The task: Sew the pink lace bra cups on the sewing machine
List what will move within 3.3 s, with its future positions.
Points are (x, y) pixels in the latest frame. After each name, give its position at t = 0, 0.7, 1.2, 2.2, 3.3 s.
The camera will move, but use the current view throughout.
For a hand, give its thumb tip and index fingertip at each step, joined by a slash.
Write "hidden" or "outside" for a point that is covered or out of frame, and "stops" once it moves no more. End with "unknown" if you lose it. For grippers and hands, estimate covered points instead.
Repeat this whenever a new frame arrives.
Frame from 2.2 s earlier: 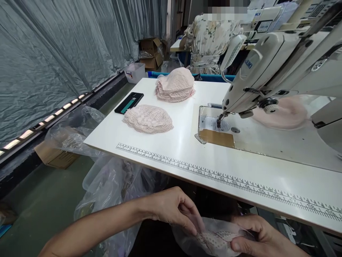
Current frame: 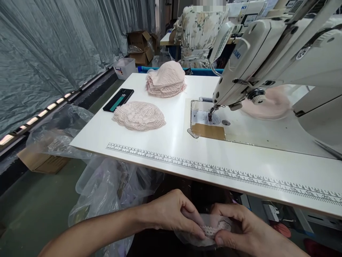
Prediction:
sheer pink lace bra cup: (207, 231) (201, 229) (203, 236) (198, 231) (181, 159)
left hand: (214, 244)/(208, 232) (207, 237)/(202, 231) (202, 232)/(205, 232) (190, 238)/(189, 231) (156, 199)/(154, 193)
right hand: (211, 237)/(219, 238) (204, 232)/(211, 238) (212, 238)/(217, 245) (208, 237)/(209, 235) (185, 121)/(189, 139)

